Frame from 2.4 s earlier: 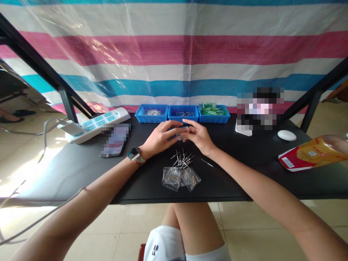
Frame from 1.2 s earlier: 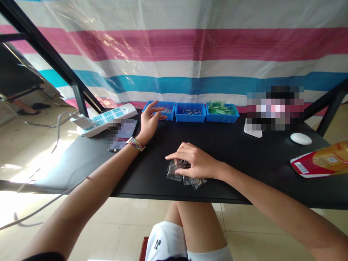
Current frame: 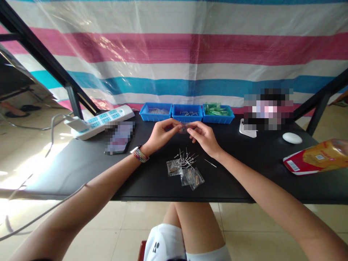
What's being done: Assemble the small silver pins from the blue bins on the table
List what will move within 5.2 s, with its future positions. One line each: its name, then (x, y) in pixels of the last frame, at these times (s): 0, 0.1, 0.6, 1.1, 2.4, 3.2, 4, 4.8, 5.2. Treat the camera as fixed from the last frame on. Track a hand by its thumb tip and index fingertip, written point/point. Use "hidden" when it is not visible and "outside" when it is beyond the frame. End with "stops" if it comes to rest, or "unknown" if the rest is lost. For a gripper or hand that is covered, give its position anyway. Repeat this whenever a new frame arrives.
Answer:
small clear parts bag: (184, 129) (185, 130) (187, 130) (159, 110) hidden hidden hidden hidden hidden
small clear parts bag: (174, 167) (174, 167) (174, 167) (174, 167) (185, 131) (186, 131) hidden hidden hidden
small clear parts bag: (196, 178) (196, 178) (196, 178) (196, 178) (196, 178) (196, 178) (194, 182) (194, 167) (192, 138)
left hand: (184, 127)/(182, 130) (184, 127)/(183, 127) (184, 131)/(186, 130) (162, 110)/(160, 110) (182, 133)/(184, 133) (182, 133)/(184, 132) (156, 105)/(159, 114) (161, 115)/(161, 111) (177, 130)/(183, 119)
right hand: (187, 130)/(187, 129) (187, 129)/(189, 132) (189, 127)/(188, 131) (178, 159)/(178, 156) (186, 133)/(185, 128) (188, 129)/(186, 125) (197, 189)/(192, 182) (202, 174)/(206, 172) (195, 136)/(199, 137)

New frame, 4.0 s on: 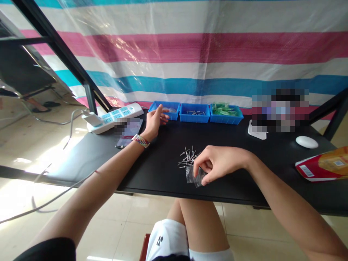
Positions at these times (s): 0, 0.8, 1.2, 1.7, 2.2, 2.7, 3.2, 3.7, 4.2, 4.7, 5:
small clear parts bag: (200, 178) (200, 164) (198, 136) (194, 130) (190, 129) (186, 121) (162, 106) hidden hidden hidden hidden
small clear parts bag: (191, 175) (191, 175) (191, 175) (191, 175) (191, 175) (191, 175) (192, 176) (181, 176) (178, 186) (173, 184) (195, 129)
left hand: (164, 103)/(167, 112) (169, 113)/(169, 108) (184, 128)/(190, 117) (191, 129)/(192, 130) (183, 128)/(192, 122) (186, 124)/(186, 124) (166, 106)/(162, 103) (165, 110)/(164, 103) (166, 111)/(165, 106) (170, 113)/(170, 109) (186, 125)/(188, 112)
right hand: (202, 186)/(197, 179) (208, 172)/(212, 170) (202, 135)/(206, 135) (198, 128)/(193, 127) (194, 128)/(193, 131) (195, 129)/(193, 135) (197, 183)/(193, 175) (189, 183)/(187, 182) (179, 199)/(179, 186) (173, 180)/(178, 182) (198, 125)/(198, 129)

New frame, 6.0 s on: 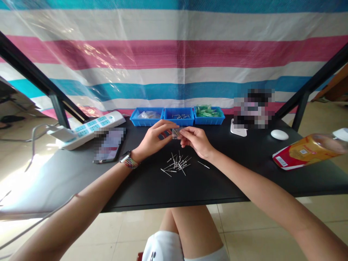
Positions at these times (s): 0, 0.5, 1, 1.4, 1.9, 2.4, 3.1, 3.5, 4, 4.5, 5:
small clear parts bag: (177, 133) (152, 114) hidden hidden hidden hidden hidden hidden hidden hidden hidden
pile of silver pins: (177, 164) (177, 164) (172, 168) (177, 160) (182, 154) stops
silver pin: (203, 165) (203, 165) (203, 165) (203, 165) (203, 165) (201, 146) (181, 130) (181, 132) (181, 131) (183, 122) hidden
left hand: (174, 135)/(178, 128) (153, 115)/(152, 113) (148, 116)/(146, 109) (149, 119)/(149, 111) (152, 121)/(154, 115) (171, 127)/(175, 125) (180, 130)/(179, 130) (179, 129)/(177, 136) (177, 130)/(175, 136) stops
right hand: (179, 131)/(179, 134) (179, 146)/(175, 147) (166, 180)/(156, 165) (173, 165)/(158, 163) (192, 139)/(190, 139) (203, 147)/(206, 148) (183, 130)/(187, 129) (183, 130)/(186, 131) (182, 130)/(185, 131) (186, 123)/(187, 123) (184, 145)/(183, 145)

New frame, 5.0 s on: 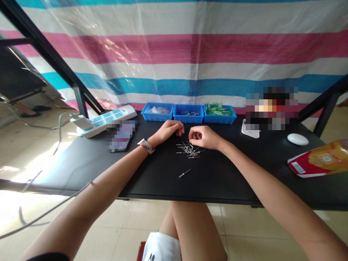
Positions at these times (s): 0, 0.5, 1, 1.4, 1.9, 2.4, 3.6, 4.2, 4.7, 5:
silver pin: hidden (188, 141) (189, 130) (189, 127) (190, 127) (190, 125) hidden hidden hidden hidden
left hand: (184, 125)/(183, 133) (185, 125)/(183, 134) (189, 132)/(186, 133) (189, 125)/(186, 134) (188, 126)/(184, 132) (187, 122)/(184, 132) (189, 130)/(188, 128) (189, 128)/(187, 129) (189, 126)/(185, 132) (189, 125)/(186, 133)
right hand: (191, 142)/(191, 141) (192, 143)/(191, 142) (189, 130)/(191, 129) (191, 126)/(194, 128) (192, 125)/(195, 126) (193, 125)/(198, 125) (190, 133)/(191, 133) (190, 127)/(193, 129) stops

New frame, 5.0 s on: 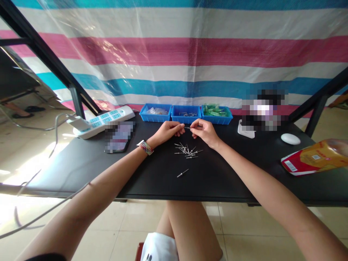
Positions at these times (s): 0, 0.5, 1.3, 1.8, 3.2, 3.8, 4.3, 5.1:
silver pin: (183, 173) (183, 173) (179, 175) (185, 132) (187, 127) (190, 110) hidden hidden
right hand: (189, 129)/(192, 128) (193, 125)/(190, 125) (181, 176)/(179, 178) (186, 133)/(189, 133) (189, 126)/(192, 127) (195, 117)/(196, 115) (182, 142)/(179, 143) (182, 142)/(182, 144)

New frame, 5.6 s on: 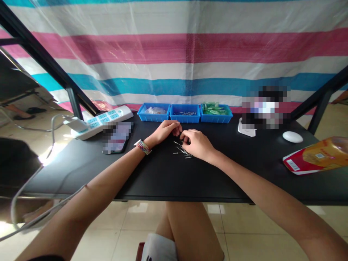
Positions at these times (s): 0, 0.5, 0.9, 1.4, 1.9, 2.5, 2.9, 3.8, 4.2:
silver pin: (182, 139) (186, 129) (184, 130) (184, 127) (185, 127) (188, 116) hidden hidden hidden
silver pin: hidden hidden hidden hidden hidden hidden (184, 139) (182, 132) (185, 129)
left hand: (182, 123)/(181, 133) (183, 134)/(182, 135) (185, 133)/(183, 134) (183, 124)/(180, 132) (184, 126)/(181, 130) (180, 119)/(179, 127) (180, 120)/(179, 127) (181, 123)/(181, 130) (183, 128)/(181, 132)
right hand: (186, 142)/(182, 142) (187, 130)/(189, 127) (184, 132)/(185, 127) (186, 128)/(189, 126) (187, 124)/(189, 125) (192, 119)/(195, 119) (186, 136)/(184, 137) (183, 134)/(185, 133) (186, 127)/(188, 126)

